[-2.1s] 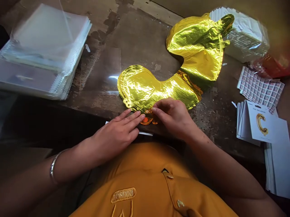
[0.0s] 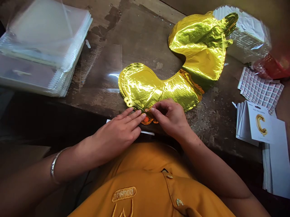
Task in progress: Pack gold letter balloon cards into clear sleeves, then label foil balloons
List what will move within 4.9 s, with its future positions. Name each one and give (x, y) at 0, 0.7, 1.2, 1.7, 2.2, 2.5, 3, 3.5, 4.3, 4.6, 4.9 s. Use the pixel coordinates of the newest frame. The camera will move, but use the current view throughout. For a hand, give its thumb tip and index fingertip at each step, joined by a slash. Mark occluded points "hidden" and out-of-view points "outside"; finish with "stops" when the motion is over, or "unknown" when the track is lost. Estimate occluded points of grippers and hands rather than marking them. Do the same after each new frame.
CE sticker sheet: (143, 133) (142, 131) (140, 130) (150, 130) (151, 130) (150, 129) (157, 127) (144, 132) (146, 136) (148, 136) (149, 137)
gold foil letter balloon: (164, 90) (164, 90) (169, 90) (165, 88) (173, 73) (205, 39) (201, 47) stops
left hand: (135, 132)/(139, 130) (134, 130)/(137, 130) (129, 127)/(129, 129) (143, 126)/(142, 125) (143, 124)/(143, 126) (142, 123)/(142, 127) (148, 125)/(145, 129) (138, 126)/(134, 123) (135, 126)/(128, 134) (148, 138)/(142, 123) (150, 136)/(144, 132)
right hand: (152, 109)/(152, 113) (154, 122)/(145, 113) (154, 114)/(149, 113) (159, 96)/(159, 102) (181, 76)/(177, 78) (236, 34)/(235, 34) (157, 126)/(155, 120) (161, 130)/(163, 134) (161, 130)/(161, 135) (161, 132)/(161, 136) (162, 134)/(161, 138)

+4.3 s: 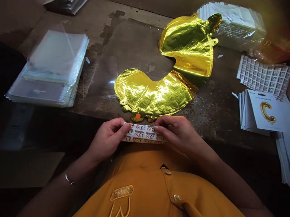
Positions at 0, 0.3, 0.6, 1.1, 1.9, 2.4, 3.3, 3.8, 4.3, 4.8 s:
left hand: (131, 125)/(126, 133) (143, 135)/(139, 122) (145, 133)/(142, 131) (145, 132)/(144, 132) (145, 129)/(142, 130) (144, 128)/(140, 130) (135, 132)/(139, 131) (133, 129)/(138, 129) (134, 128)/(137, 127) (135, 127)/(137, 127)
right hand: (156, 127)/(156, 131) (156, 129)/(156, 133) (157, 130)/(157, 134) (155, 129)/(154, 127) (154, 128)/(153, 124) (155, 132)/(151, 129) (156, 103)/(156, 105) (145, 104)/(145, 108) (144, 105)/(144, 108) (143, 106)/(144, 109)

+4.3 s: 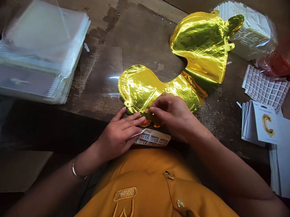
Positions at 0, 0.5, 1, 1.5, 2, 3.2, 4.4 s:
CE sticker sheet: (152, 139) (152, 138) (152, 138) (152, 138) (150, 141) (160, 139) (157, 138)
gold foil letter balloon: (160, 90) (160, 90) (160, 90) (160, 90) (160, 90) (162, 92) (202, 37)
left hand: (139, 134)/(142, 133) (139, 133)/(142, 133) (139, 133)/(142, 133) (140, 132)/(142, 133) (138, 134)/(141, 134) (149, 132)/(149, 132) (145, 128)/(145, 131)
right hand: (151, 109)/(152, 112) (151, 110)/(151, 113) (151, 110)/(151, 114) (147, 111)/(153, 111) (153, 124)/(143, 116) (150, 96)/(159, 108) (221, 43)/(224, 45)

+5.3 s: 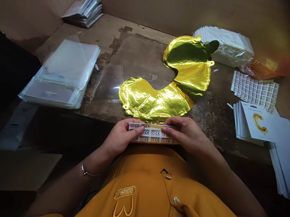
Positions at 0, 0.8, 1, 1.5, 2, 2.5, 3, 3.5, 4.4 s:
CE sticker sheet: (151, 134) (144, 134) (144, 134) (144, 134) (144, 134) (150, 132) (149, 131) (148, 131) (146, 131)
left hand: (146, 127)/(144, 126) (145, 126)/(149, 130) (146, 126)/(148, 130) (146, 125)/(148, 130) (144, 125)/(149, 127) (135, 130)/(141, 129) (134, 128)/(139, 125) stops
right hand: (162, 127)/(163, 131) (152, 126)/(149, 127) (152, 129)/(147, 130) (153, 128)/(149, 124) (152, 131)/(146, 131) (151, 104)/(152, 107) (145, 110)/(146, 114) (145, 111)/(145, 115) (144, 112)/(146, 116)

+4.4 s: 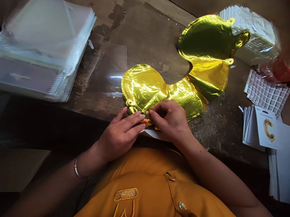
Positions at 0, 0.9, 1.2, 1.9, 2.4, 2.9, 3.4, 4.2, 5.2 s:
CE sticker sheet: (153, 134) (150, 135) (161, 140) (167, 140) (167, 138) (163, 137) (158, 141) (154, 138) (153, 139)
gold foil letter balloon: (163, 93) (163, 93) (168, 95) (163, 92) (204, 56) (205, 51) stops
left hand: (138, 130)/(145, 127) (136, 132)/(141, 130) (141, 134)/(147, 132) (148, 131)/(153, 131) (145, 129)/(152, 129) (154, 131)/(152, 130) (151, 134)/(153, 133) (153, 133)/(152, 135) (155, 135)/(152, 137)
right hand: (151, 112)/(153, 117) (154, 119)/(145, 116) (156, 107)/(165, 113) (178, 91)/(172, 94) (246, 36)/(244, 34) (172, 134)/(175, 139) (163, 131)/(161, 127) (160, 136)/(154, 134) (157, 132)/(153, 131)

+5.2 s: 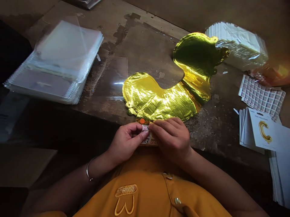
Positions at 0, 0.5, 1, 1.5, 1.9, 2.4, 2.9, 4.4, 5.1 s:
CE sticker sheet: (149, 136) (150, 136) (148, 134) (145, 134) (145, 134) (144, 135) (144, 134) (155, 137) (156, 138)
left hand: (151, 132)/(148, 134) (151, 132)/(149, 134) (151, 130)/(149, 130) (137, 134)/(139, 134) (137, 133)/(139, 134) (137, 133)/(139, 134) (137, 134)/(139, 134) (141, 130)/(143, 130) (148, 132)/(148, 132)
right hand: (152, 129)/(149, 129) (153, 127)/(150, 127) (152, 134)/(147, 133) (155, 110)/(154, 112) (153, 111)/(153, 115) (150, 112)/(150, 116) (149, 113)/(150, 117) (152, 111)/(154, 115) (158, 92)/(164, 104)

